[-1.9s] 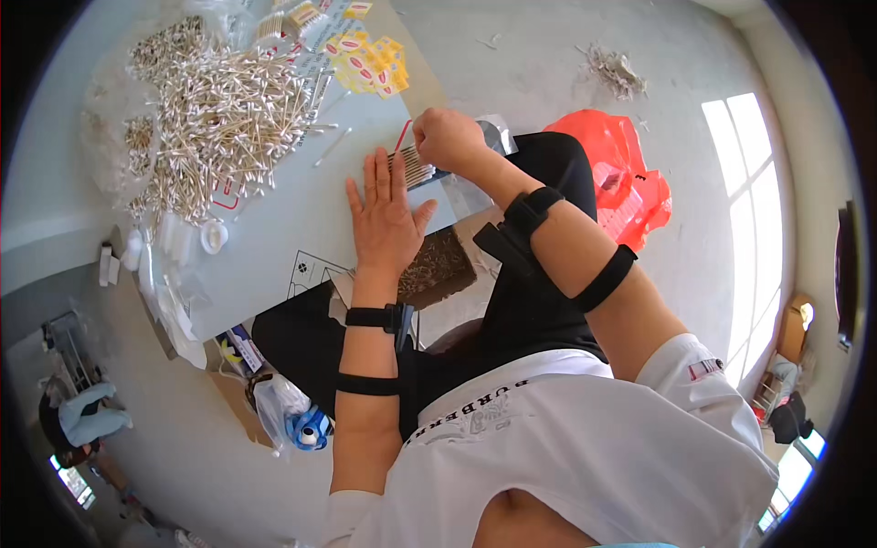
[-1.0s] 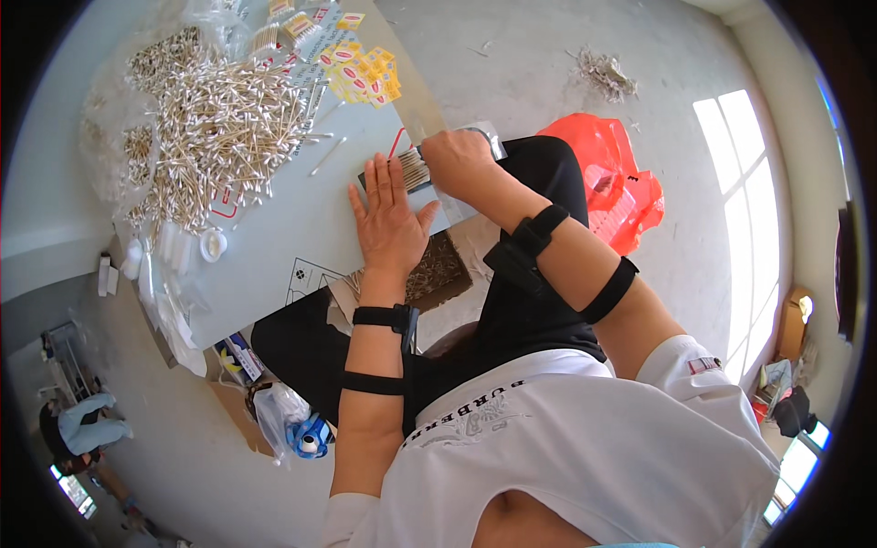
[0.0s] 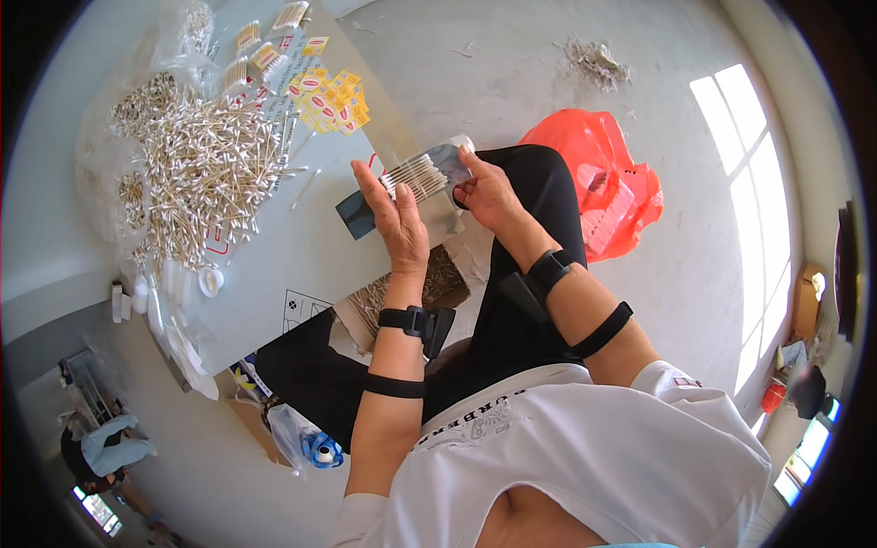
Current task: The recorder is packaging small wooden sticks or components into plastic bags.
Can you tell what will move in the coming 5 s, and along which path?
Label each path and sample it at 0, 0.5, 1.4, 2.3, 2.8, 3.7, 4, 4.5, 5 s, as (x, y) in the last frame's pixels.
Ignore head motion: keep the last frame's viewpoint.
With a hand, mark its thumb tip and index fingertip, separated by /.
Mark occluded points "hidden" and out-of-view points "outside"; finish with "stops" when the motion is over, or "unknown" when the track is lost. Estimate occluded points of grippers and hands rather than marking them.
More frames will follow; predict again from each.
yellow paper label: hidden hidden hidden hidden (319, 114) (357, 143) (388, 196) (413, 188) (414, 184)
left hand: (402, 183)/(357, 163) (450, 195)/(401, 157) unknown
right hand: (461, 144)/(455, 162) (433, 168)/(438, 173) (440, 149)/(433, 172) (442, 155)/(434, 183) (451, 156)/(435, 179) (434, 160)/(431, 168) (431, 156)/(430, 168) (430, 160)/(427, 168) (437, 152)/(432, 170)

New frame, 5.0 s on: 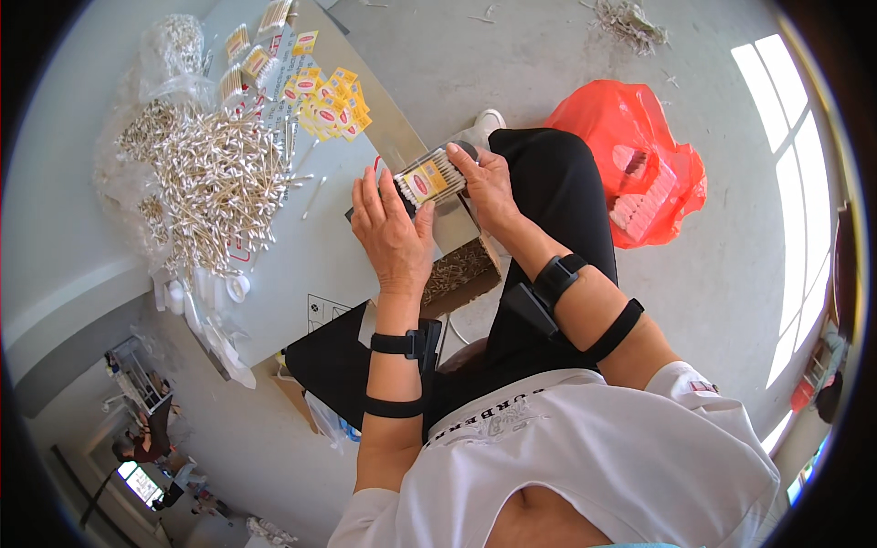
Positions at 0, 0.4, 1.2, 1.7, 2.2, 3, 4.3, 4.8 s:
bunch of cotton swabs: (429, 179) (428, 179) (404, 195) (396, 202) stops
bunch of cotton swabs: hidden hidden hidden hidden hidden (340, 238) (357, 224) (356, 225)
single cotton swab: (314, 197) (314, 197) (324, 200) (345, 242) (341, 229) hidden hidden hidden
left hand: (426, 204)/(385, 171) (453, 208)/(391, 178) (326, 211)/(318, 203) (349, 247)/(342, 243) (354, 236)/(324, 217) (345, 241)/(308, 233) (364, 236)/(328, 217) (363, 235)/(325, 218)
right hand: (448, 145)/(444, 164) (445, 147)/(443, 163) (434, 163)/(436, 146) (326, 176)/(327, 167) (374, 168)/(363, 160) (318, 196)/(319, 192) (287, 167)/(282, 164) (326, 198)/(317, 188)

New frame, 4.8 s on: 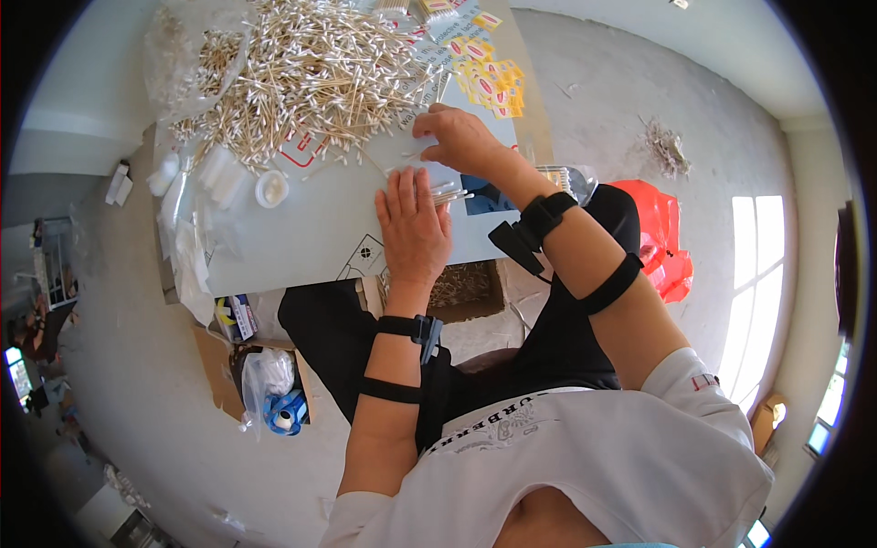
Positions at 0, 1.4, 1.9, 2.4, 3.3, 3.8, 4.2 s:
right hand: (425, 155)/(422, 141) (460, 201)/(461, 194) (455, 210)/(456, 201) (456, 212)/(455, 195) (454, 214)/(455, 204) (453, 212)/(451, 195) (449, 212)/(448, 197)

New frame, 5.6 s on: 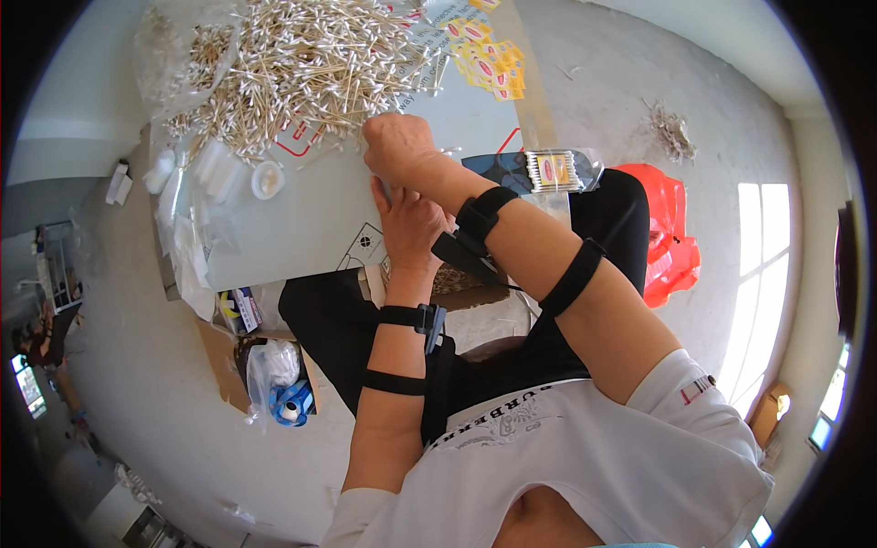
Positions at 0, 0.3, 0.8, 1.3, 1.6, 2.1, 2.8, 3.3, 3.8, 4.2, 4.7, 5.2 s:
bunch of cotton swabs: hidden (445, 192) hidden hidden hidden (443, 191) (443, 187) (444, 184) (446, 182) (447, 180) (438, 175) (430, 181)
right hand: (377, 149)/(378, 146) (420, 118)/(423, 117) (453, 79)/(444, 69) (450, 102)/(451, 99) (441, 130)/(441, 128) (439, 143)/(438, 141) (447, 140)/(439, 126) (435, 84)/(412, 73) (425, 91)/(424, 83) (423, 127)/(429, 121) (452, 134)/(443, 125) (451, 135)/(440, 120)

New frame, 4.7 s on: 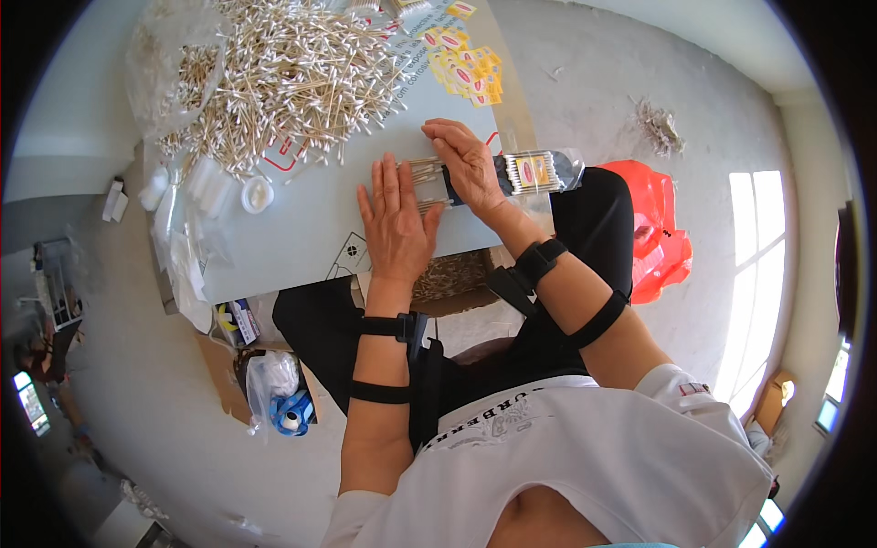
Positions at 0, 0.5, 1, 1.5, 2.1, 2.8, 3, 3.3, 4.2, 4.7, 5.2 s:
bunch of cotton swabs: (422, 182) (414, 189) (426, 185) (421, 192) (433, 189) (426, 191) (427, 192) (434, 188) (442, 182) (452, 179) (456, 173)
left hand: (435, 203)/(403, 165) (395, 177)/(369, 149) (439, 208)/(408, 161) (389, 166)/(372, 139) (442, 212)/(410, 168) (437, 213)/(399, 167) (385, 187)/(356, 156) (407, 172)/(382, 143) (451, 215)/(420, 169) (463, 210)/(430, 163) (467, 205)/(430, 159)
right hand: (434, 142)/(425, 134) (432, 143)/(422, 129) (437, 163)/(432, 142) (447, 164)/(440, 145) (446, 149)/(436, 131) (438, 205)/(424, 169) (445, 173)/(442, 142) (450, 167)/(446, 139) (456, 188)/(461, 183) (470, 170)/(474, 168) (472, 171)/(478, 168)

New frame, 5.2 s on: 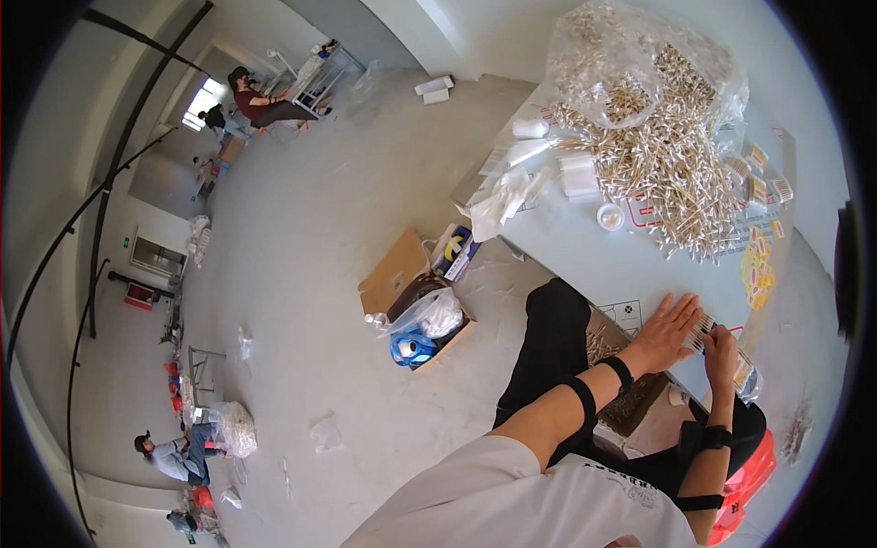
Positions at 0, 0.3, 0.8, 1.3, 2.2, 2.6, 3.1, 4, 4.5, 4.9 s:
bunch of cotton swabs: (700, 330) (700, 334) (688, 328) (688, 330) (722, 357) (727, 354) (730, 356) (720, 366) (735, 364) (735, 364)
left hand: (689, 355)/(699, 307) (693, 360)/(701, 311) (677, 358)/(695, 307) (673, 352)/(689, 312) (704, 381)/(725, 341) (727, 343)/(732, 311) (732, 344)/(732, 313) (713, 327)/(720, 301) (666, 262)/(666, 254) (668, 250)/(666, 245)
right hand: (706, 339)/(710, 340) (709, 337)/(717, 329) (684, 345)/(696, 319) (683, 346)/(692, 325) (712, 369)/(738, 346) (761, 370)/(754, 358) (749, 356)/(744, 354) (758, 368)/(757, 367) (703, 302)/(710, 295) (700, 268)/(704, 266)

